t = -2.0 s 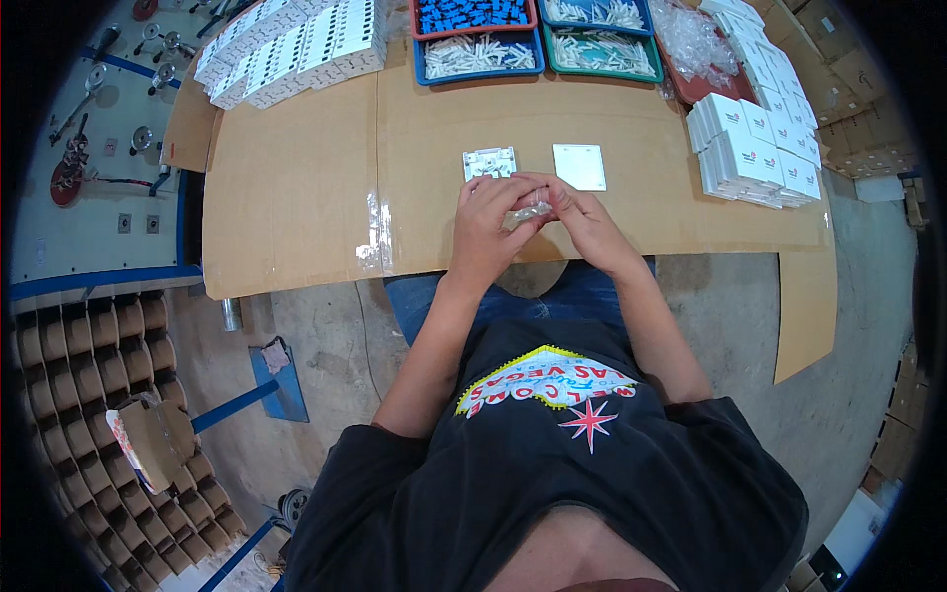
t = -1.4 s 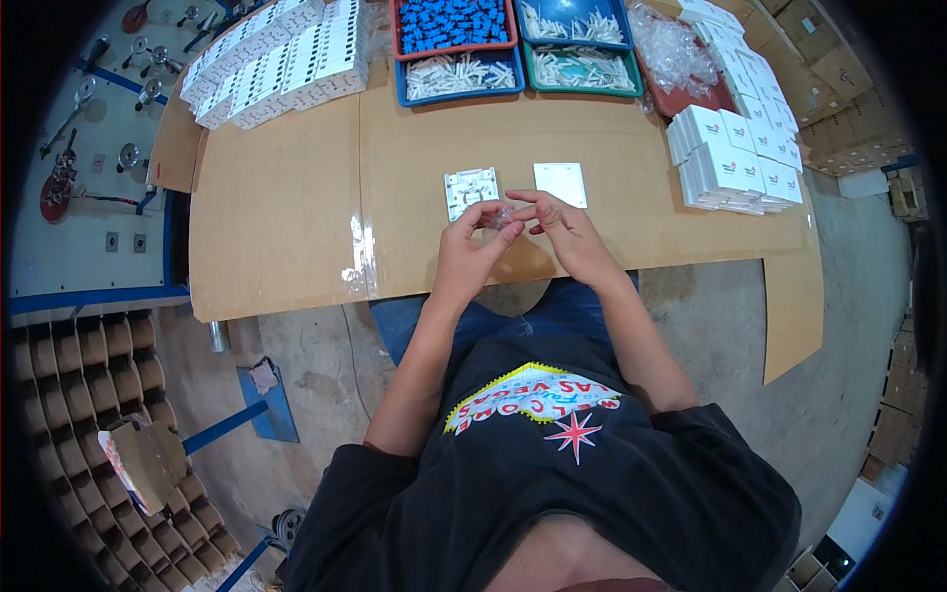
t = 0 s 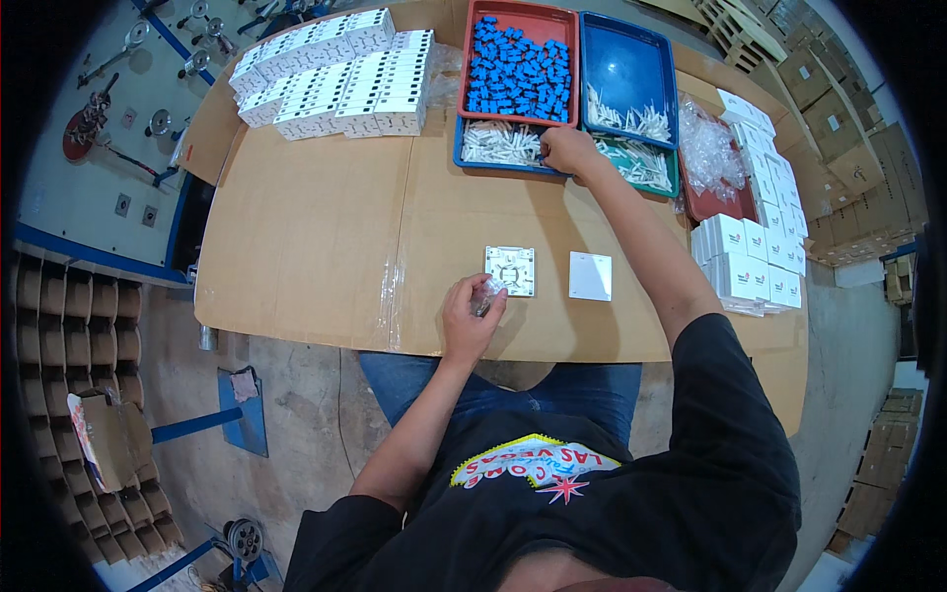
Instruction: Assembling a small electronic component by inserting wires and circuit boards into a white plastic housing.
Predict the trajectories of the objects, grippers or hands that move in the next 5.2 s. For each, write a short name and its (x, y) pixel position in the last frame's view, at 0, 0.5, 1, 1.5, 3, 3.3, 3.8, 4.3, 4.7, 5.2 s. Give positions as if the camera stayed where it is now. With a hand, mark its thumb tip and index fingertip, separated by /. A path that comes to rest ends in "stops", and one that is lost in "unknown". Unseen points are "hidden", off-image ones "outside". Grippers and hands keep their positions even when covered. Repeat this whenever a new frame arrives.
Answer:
small white wall plug: hidden hidden (546, 139) (524, 246) hidden hidden hidden hidden hidden hidden
small white wall plug: hidden hidden hidden hidden hidden hidden hidden hidden (648, 108) (606, 166)
left hand: (504, 293)/(488, 280) (504, 292)/(489, 278) (503, 290)/(488, 273) (506, 288)/(489, 267) (503, 294)/(495, 272) (488, 283)/(475, 266) (493, 286)/(480, 270) (495, 291)/(481, 275) stops
right hand: (549, 160)/(548, 154) (556, 158)/(552, 155) (553, 140)/(554, 138) (531, 240)/(526, 236) (496, 276)/(488, 262) (542, 233)/(536, 234) (664, 137)/(663, 136) (637, 124)/(641, 118) (645, 109)/(647, 104) (612, 162)/(610, 155)

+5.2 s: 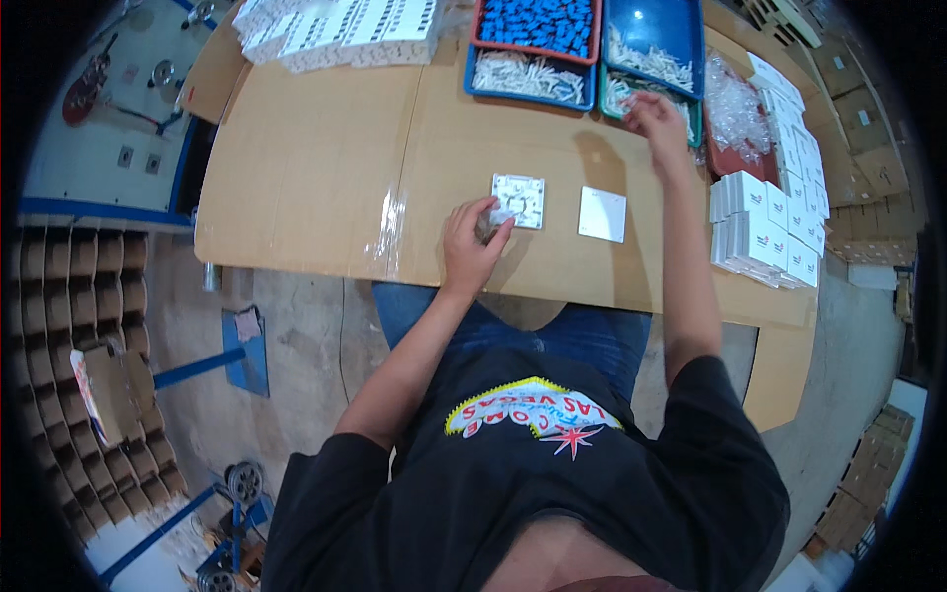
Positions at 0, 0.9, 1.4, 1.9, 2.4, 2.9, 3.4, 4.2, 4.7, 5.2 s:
small clear plastic bag: (491, 222) (501, 226) (498, 227) (474, 218) (499, 245) (497, 240) (502, 242) (507, 237) stops
small white wall plug: (624, 107) (512, 207) hidden hidden hidden hidden hidden hidden hidden hidden
left hand: (509, 223)/(493, 202) (514, 232)/(507, 207) (511, 230)/(504, 207) (468, 205)/(480, 200) (480, 223)/(513, 227) (479, 219)/(515, 223) (482, 222)/(517, 224) (490, 223)/(520, 224) stops
right hand: (631, 103)/(629, 96) (516, 213)/(514, 214) (512, 213)/(507, 218) (589, 150)/(586, 147) (635, 103)/(636, 99) (627, 103)/(632, 103) (638, 105)/(639, 103) (524, 216)/(524, 209) (512, 220)/(518, 216) (509, 222)/(510, 225)

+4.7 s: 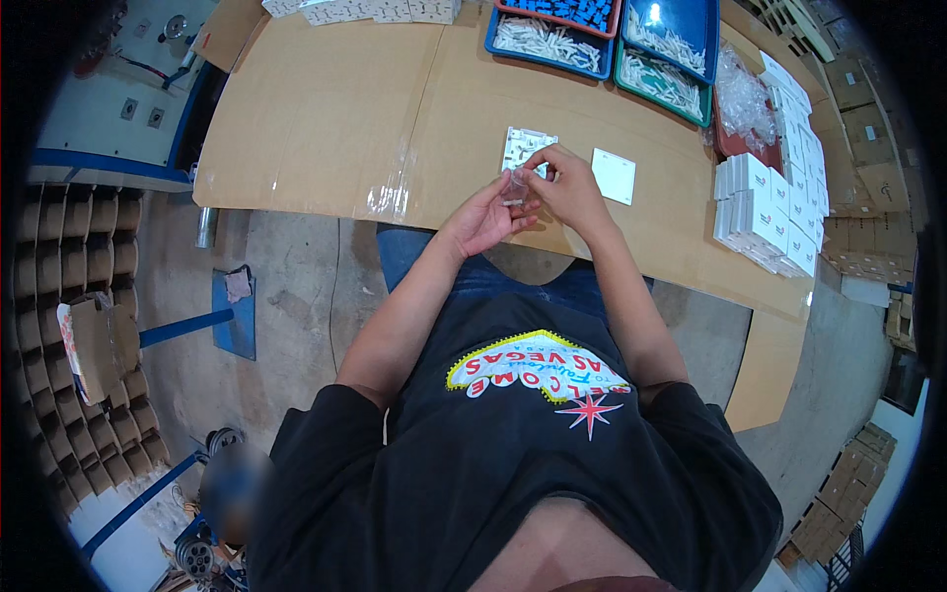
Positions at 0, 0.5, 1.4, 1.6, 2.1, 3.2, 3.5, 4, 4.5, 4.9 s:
small white wall plug: hidden hidden hidden hidden (565, 42) (527, 173) (520, 177) hidden hidden hidden
right hand: (524, 172)/(529, 169) (521, 172)/(521, 178) (569, 49)/(561, 44) (558, 50)/(557, 47) (563, 44)/(562, 35) (534, 173)/(535, 172) (527, 170)/(526, 172) (522, 170)/(521, 177) (523, 172)/(521, 186) (572, 130)/(569, 128)

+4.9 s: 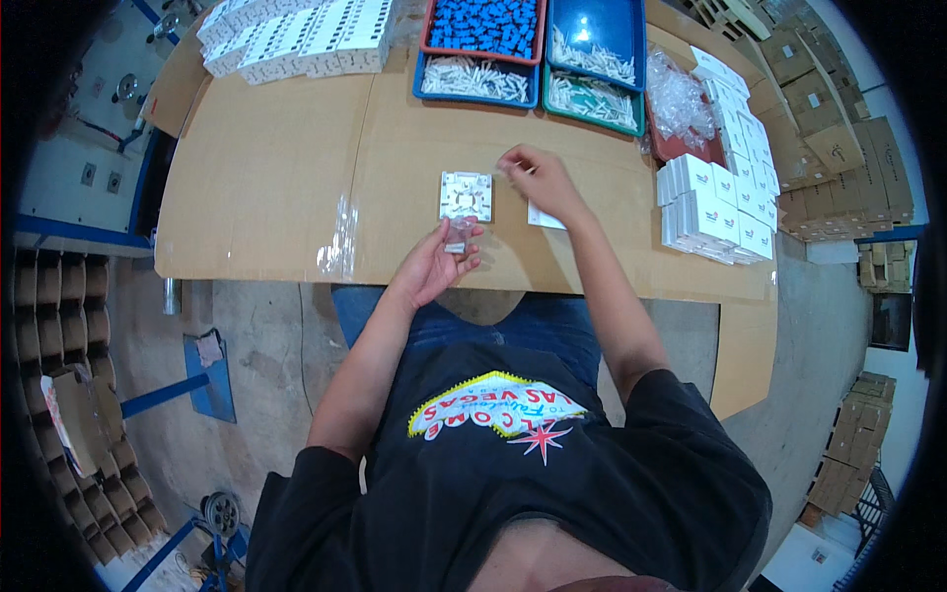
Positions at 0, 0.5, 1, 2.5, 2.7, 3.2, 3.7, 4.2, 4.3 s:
small clear plastic bag: (459, 234) (464, 246) (463, 247) (461, 241) (470, 254) (471, 247) (469, 235) stops
left hand: (444, 219)/(474, 219) (446, 228)/(480, 231) (448, 230)/(481, 234) (453, 221)/(477, 230) (462, 231)/(482, 242) (464, 233)/(471, 230) (451, 225)/(457, 219) stops
right hand: (507, 165)/(505, 162) (613, 62)/(612, 60) (617, 56)/(620, 53) (476, 235)/(478, 231) (481, 251)/(486, 245) (485, 241)/(487, 224) (488, 234)/(485, 227) stops

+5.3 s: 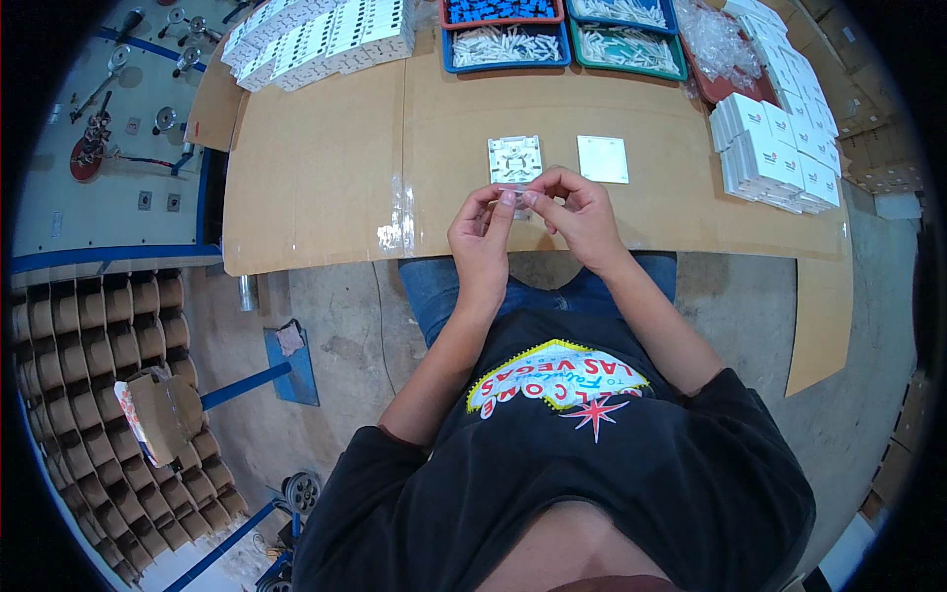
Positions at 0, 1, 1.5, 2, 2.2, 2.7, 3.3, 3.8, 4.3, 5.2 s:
small clear plastic bag: (519, 204) (516, 206) (518, 210) (528, 200) (528, 204) (523, 206) (522, 209) (523, 204) (520, 173) (520, 174)
left hand: (505, 194)/(510, 187) (506, 198)/(508, 194) (496, 195)/(511, 193) (511, 205)/(516, 194) (508, 204)/(512, 194) (510, 208)/(509, 198) (519, 217)/(513, 197) (522, 216)/(517, 200) (510, 181)/(507, 170) (513, 178)/(507, 168)
right hand: (528, 199)/(527, 197) (525, 202)/(520, 196) (536, 204)/(529, 198) (540, 213)/(531, 192) (539, 216)/(529, 194) (540, 209)/(529, 191) (537, 215)/(533, 200) (537, 213)/(529, 192) (535, 174)/(532, 167) (534, 165)/(532, 156)

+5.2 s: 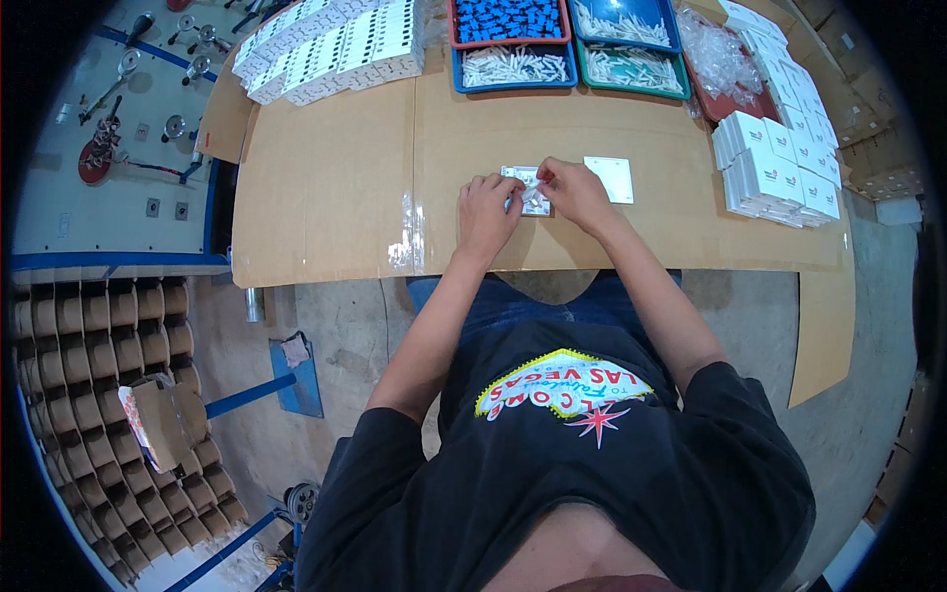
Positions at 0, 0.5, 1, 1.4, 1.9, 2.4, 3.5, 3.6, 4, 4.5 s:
blue plastic connector: hidden hidden hidden hidden hidden hidden hidden outside outside (546, 134)
left hand: (523, 197)/(517, 187) (539, 223)/(522, 195) (537, 221)/(523, 196) (535, 218)/(523, 197) (535, 215)/(521, 195) (544, 213)/(509, 165) (552, 240)/(508, 189) (551, 240)/(509, 192) (552, 247)/(511, 196) (549, 217)/(499, 165)
right hand: (544, 185)/(542, 176) (546, 195)/(547, 190) (547, 197)/(544, 195) (545, 197)/(544, 193) (549, 202)/(547, 194) (559, 197)/(549, 192) outside outside outside (549, 129)/(539, 126)

